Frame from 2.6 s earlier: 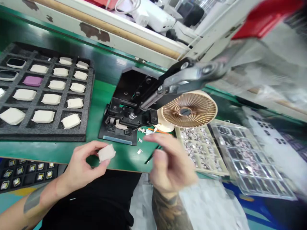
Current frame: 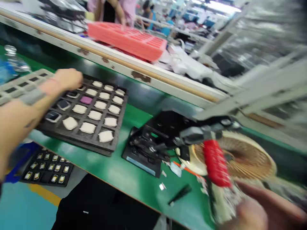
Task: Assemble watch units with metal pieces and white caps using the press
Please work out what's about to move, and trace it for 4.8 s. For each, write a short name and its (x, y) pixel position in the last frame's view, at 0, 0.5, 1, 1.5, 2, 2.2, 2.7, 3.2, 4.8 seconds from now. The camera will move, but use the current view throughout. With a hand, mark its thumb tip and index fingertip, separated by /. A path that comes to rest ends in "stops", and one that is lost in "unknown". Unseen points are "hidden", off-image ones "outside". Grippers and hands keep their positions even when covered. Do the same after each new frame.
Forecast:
black tweezers: (180, 194) (178, 193) (208, 224) (185, 202) (182, 205) (170, 202) (171, 195) (173, 195) (176, 196)
white watch unit: hidden hidden (131, 176) (150, 172) (149, 174) (149, 176) (148, 175) (147, 172) (146, 184)

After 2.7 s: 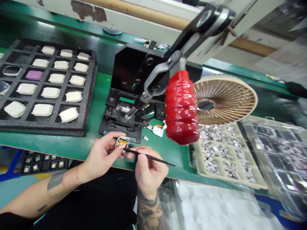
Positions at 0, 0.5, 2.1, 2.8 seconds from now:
black tweezers: (150, 157) (153, 156) (161, 155) (161, 155)
white watch unit: (122, 144) (120, 141) (122, 150) (124, 154)
left hand: (126, 146)/(126, 138) (124, 143)/(123, 133) (123, 155)/(123, 146) (125, 158)/(124, 151)
right hand: (138, 154)/(137, 152) (144, 151)/(144, 147) (226, 132)/(220, 128) (264, 138)/(257, 135)

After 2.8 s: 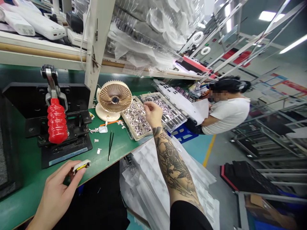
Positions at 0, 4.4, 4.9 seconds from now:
white foam cover sheet: (166, 176) (200, 174) (234, 191)
right hand: (146, 104)/(144, 104) (172, 164)/(176, 164) (186, 175)/(183, 172)

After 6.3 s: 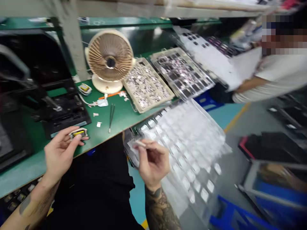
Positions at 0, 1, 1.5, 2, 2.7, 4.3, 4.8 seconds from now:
press lever with red handle: hidden (89, 76) (75, 72) hidden hidden hidden hidden
black tweezers: (111, 117) (111, 117) (111, 117) (111, 117) (111, 117) (111, 117) (114, 110)
white watch unit: hidden (51, 105) (51, 105) (51, 105) (70, 120) outside outside
white watch unit: (78, 134) (56, 138) (52, 138) (49, 144) (38, 141) hidden hidden
white watch unit: hidden outside outside outside outside outside (6, 145)
white watch cap: (141, 144) (56, 136) (52, 138) (49, 144) (38, 141) hidden hidden
left hand: (83, 135)/(79, 127) (70, 139)/(72, 133) (60, 136)/(65, 128) (69, 144)/(64, 136) (59, 140)/(51, 125) unknown
right hand: (141, 148)/(147, 145) (77, 133)/(71, 132) (66, 100)/(70, 88) (49, 82)/(48, 72) (76, 122)/(61, 113) (89, 97)/(90, 79) (113, 116)/(109, 113)

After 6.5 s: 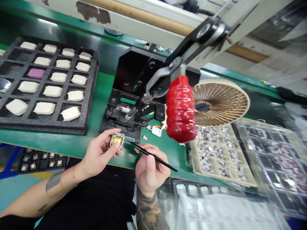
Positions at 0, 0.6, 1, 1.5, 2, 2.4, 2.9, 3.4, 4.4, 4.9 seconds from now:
black tweezers: (152, 157) outside (192, 169) (158, 150) stops
white watch unit: (117, 141) (104, 133) (112, 143) (110, 141) (112, 143) (112, 144) (118, 146) (124, 152) (99, 135) (102, 137)
left hand: (120, 144)/(121, 131) (118, 137)/(115, 126) (124, 152)/(122, 145) (120, 151)/(119, 140) unknown
right hand: (150, 155)/(147, 152) (227, 221)/(208, 216) (189, 169)/(184, 160) (227, 147)/(220, 142) (221, 140)/(216, 136) (227, 138)/(222, 134) (230, 154)/(220, 149) (136, 151)/(132, 148) (174, 184)/(175, 175) unknown

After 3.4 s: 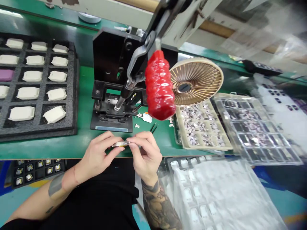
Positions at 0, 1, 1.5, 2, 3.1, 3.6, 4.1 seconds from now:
white watch unit: (120, 144) (107, 138) (109, 139) (111, 139) (115, 137) (111, 130) (110, 140)
white watch cap: hidden hidden (194, 173) (198, 173) (116, 135) (111, 129) (110, 140)
left hand: (122, 146)/(125, 143) (116, 143)/(108, 134) unknown
right hand: (130, 140)/(125, 138) (168, 163)/(168, 154) unknown

